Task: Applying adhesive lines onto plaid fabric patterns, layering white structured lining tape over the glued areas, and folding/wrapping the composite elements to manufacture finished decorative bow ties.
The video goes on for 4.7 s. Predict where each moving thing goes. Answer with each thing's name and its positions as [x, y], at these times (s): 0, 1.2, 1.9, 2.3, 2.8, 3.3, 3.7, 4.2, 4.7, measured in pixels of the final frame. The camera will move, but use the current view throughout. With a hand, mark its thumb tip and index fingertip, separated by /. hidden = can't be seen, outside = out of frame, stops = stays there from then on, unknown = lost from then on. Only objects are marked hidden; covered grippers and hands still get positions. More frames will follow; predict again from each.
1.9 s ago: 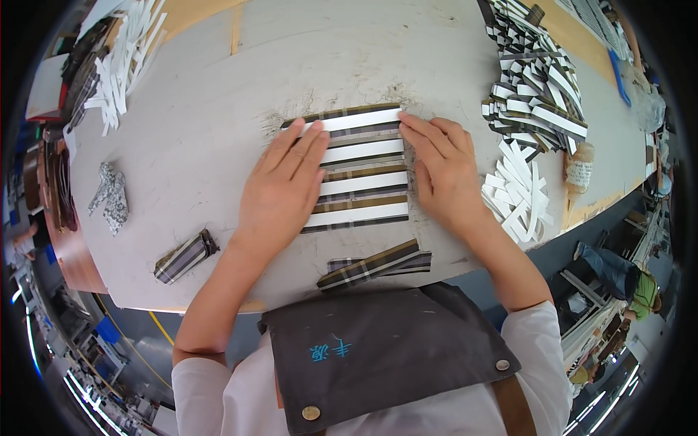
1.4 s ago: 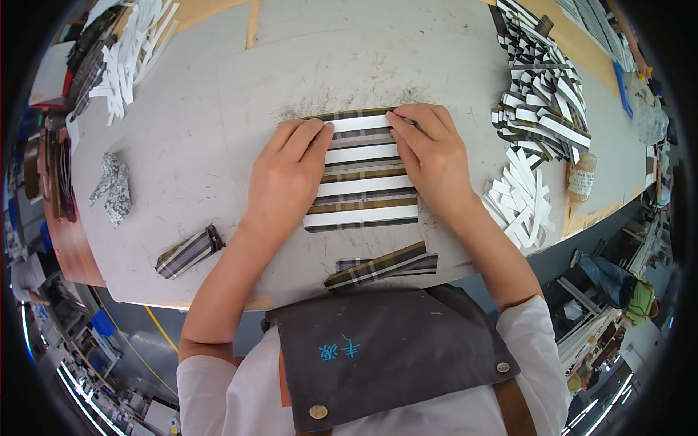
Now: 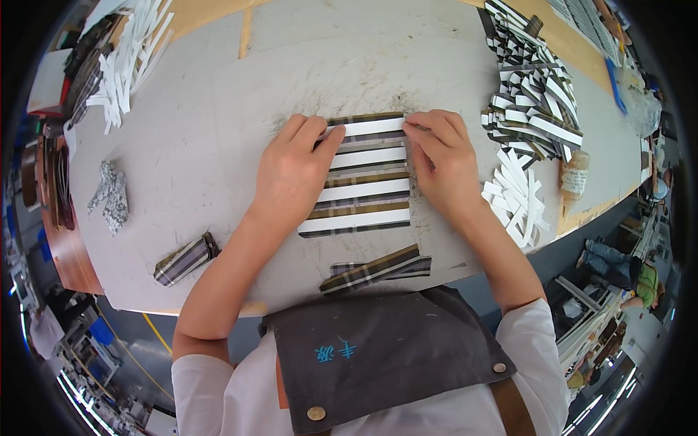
left hand: [323, 151]/[338, 130] [365, 136]/[371, 124] [382, 134]/[392, 126] [376, 137]/[394, 128] [314, 148]/[338, 127] [267, 181]/[287, 152] [271, 180]/[281, 147] [286, 169]/[265, 126] [298, 217]/[293, 207]
right hand: [416, 144]/[405, 127] [409, 125]/[408, 118] [402, 111]/[402, 108] [402, 111]/[399, 110] [401, 117]/[402, 109] [367, 138]/[361, 131] [357, 139]/[347, 128] [329, 158]/[328, 107] [387, 155]/[373, 122]

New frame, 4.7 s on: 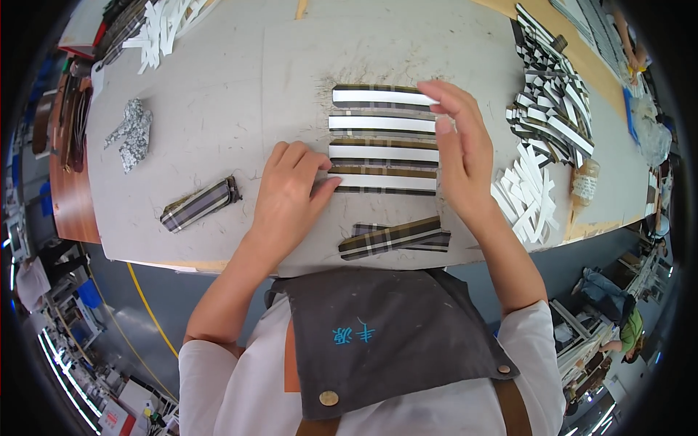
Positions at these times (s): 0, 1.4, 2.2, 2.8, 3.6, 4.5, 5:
purple-gray plaid strip with white lining: [384, 123] [384, 123] [384, 124] [398, 157] [398, 173] [405, 171] [405, 169]
olive plaid strip with white lining: [384, 153] [378, 159] [443, 148] [442, 153] [435, 167] [443, 168] [445, 166]
olive plaid strip with white lining: [383, 182] [433, 156] [449, 179] hidden hidden hidden hidden
left hand: [326, 179]/[324, 166] [344, 155]/[341, 155] [329, 118]/[325, 111] [391, 134]/[401, 147] [391, 142]/[390, 144] [393, 139]/[395, 146] [392, 133]/[395, 141]
right hand: [427, 123]/[418, 92] [450, 128]/[397, 112] [454, 132]/[407, 121] [427, 173]/[395, 120] [420, 155]/[407, 167] [430, 154]/[407, 167] [431, 150]/[407, 162]

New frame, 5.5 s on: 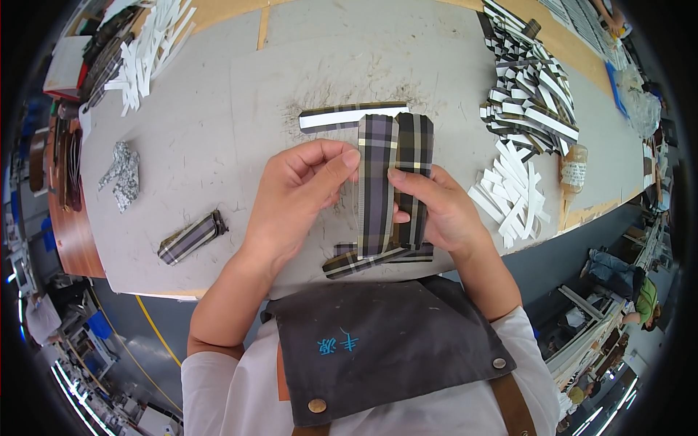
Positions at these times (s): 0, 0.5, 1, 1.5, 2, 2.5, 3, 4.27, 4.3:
purple-gray plaid strip with white lining: [376, 185] [374, 183] [388, 156] [389, 163] [391, 167] [392, 167] [394, 170] [367, 177] [368, 174]
olive plaid strip with white lining: [413, 178] [410, 176] [470, 145] [467, 148] [470, 146] [471, 146] [471, 146] [399, 164] [400, 162]
left hand: [352, 154]/[359, 158] [355, 148]/[359, 154] [318, 188]/[315, 185] [334, 216]/[333, 214] [339, 227]/[337, 222] [340, 231]/[340, 227] [340, 236]/[338, 232] [308, 139]/[303, 119] [305, 133]/[300, 113]
right hand: [390, 167]/[374, 179] [386, 165]/[375, 183] [436, 134]/[435, 147] [442, 130]/[435, 151] [446, 127]/[438, 149] [448, 127]/[440, 146] [449, 127]/[439, 146] [378, 172]/[365, 180] [378, 172]/[366, 177]

